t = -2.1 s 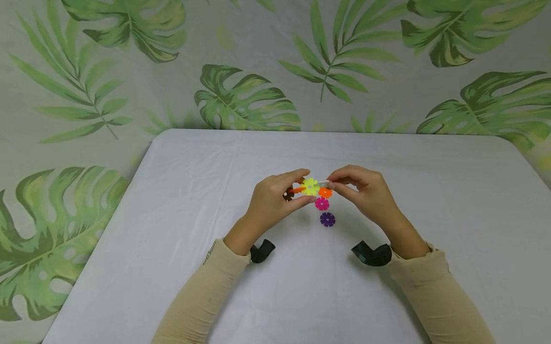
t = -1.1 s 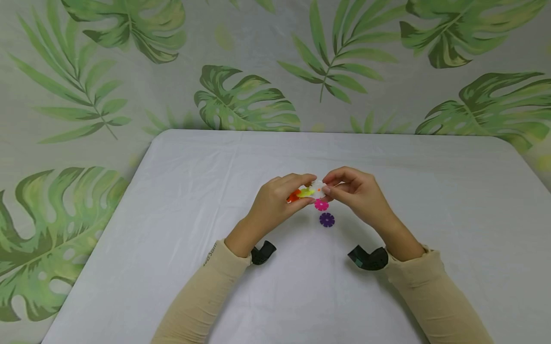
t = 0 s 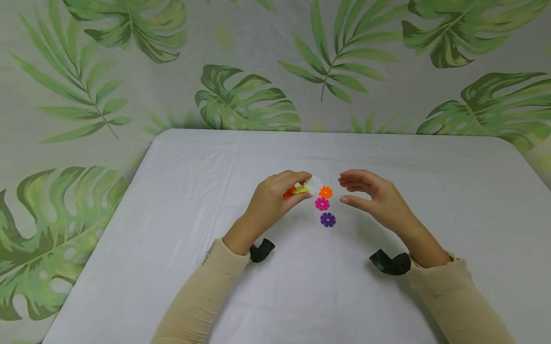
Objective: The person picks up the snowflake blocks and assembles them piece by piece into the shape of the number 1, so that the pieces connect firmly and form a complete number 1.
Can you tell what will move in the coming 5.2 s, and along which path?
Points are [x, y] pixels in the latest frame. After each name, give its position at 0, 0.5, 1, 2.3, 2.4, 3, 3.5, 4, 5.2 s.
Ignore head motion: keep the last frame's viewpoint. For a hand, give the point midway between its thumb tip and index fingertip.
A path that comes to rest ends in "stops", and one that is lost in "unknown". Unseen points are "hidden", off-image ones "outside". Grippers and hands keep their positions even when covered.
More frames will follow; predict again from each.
purple snowflake block: [328, 220] [328, 220] [328, 220] [336, 206] [337, 203] [337, 183] [332, 181] [326, 181] [322, 183]
right hand: [343, 188] [339, 207] [333, 215] [340, 205] [342, 201] [343, 185] [338, 182] [332, 183] [330, 184]

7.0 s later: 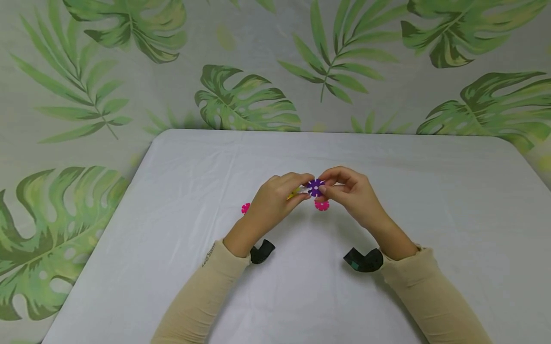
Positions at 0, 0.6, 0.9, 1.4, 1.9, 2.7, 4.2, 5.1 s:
pink snowflake block: [322, 204] [322, 204] [322, 204] [322, 204] [322, 204] [330, 192] [322, 182] [320, 187]
right hand: [323, 185] [327, 181] [332, 182] [329, 194] [325, 201] [334, 189] [328, 185] [324, 189]

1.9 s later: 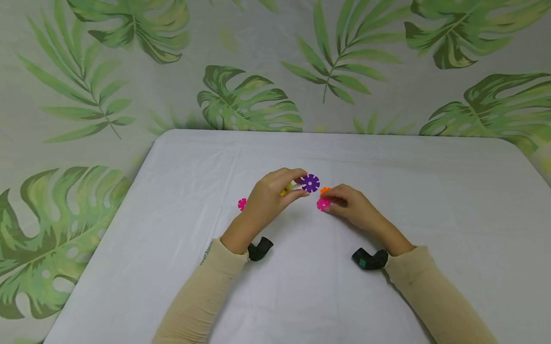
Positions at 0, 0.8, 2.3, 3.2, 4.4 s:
pink snowflake block: [324, 204] [332, 193] [325, 183] [322, 188] [320, 185]
right hand: [327, 202] [336, 190] [330, 186] stops

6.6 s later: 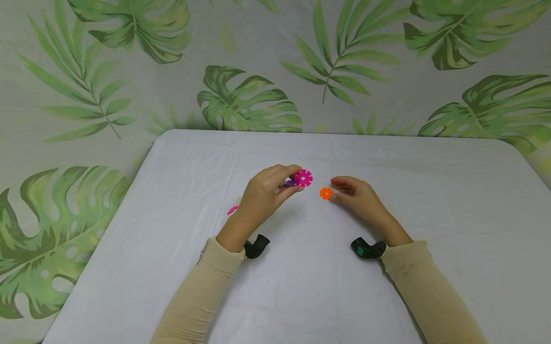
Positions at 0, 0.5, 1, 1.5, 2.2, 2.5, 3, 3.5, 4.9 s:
multicolored snowflake block chain: [288, 184] [288, 184] [287, 185] [290, 187] [293, 188] [295, 189] [297, 193] [301, 193] [322, 230]
purple snowflake block: [290, 183] [290, 183] [289, 184] [292, 186] [296, 188] [297, 189] [299, 193] [303, 193] [325, 202]
pink snowflake block: [303, 178] [303, 178] [303, 178] [306, 181] [310, 184] [311, 184] [313, 189] [317, 188] [328, 191]
orange snowflake block: [326, 193] [327, 193] [331, 189] [338, 178] [330, 177] [329, 178] [330, 185] [329, 183] [328, 179]
left hand: [305, 181] [305, 181] [305, 182] [308, 184] [312, 185] [314, 187] [317, 191] [319, 191] [327, 202]
right hand: [334, 189] [330, 192] [336, 188] [341, 179] [335, 181] [333, 184] [332, 188] [334, 185] [334, 177]

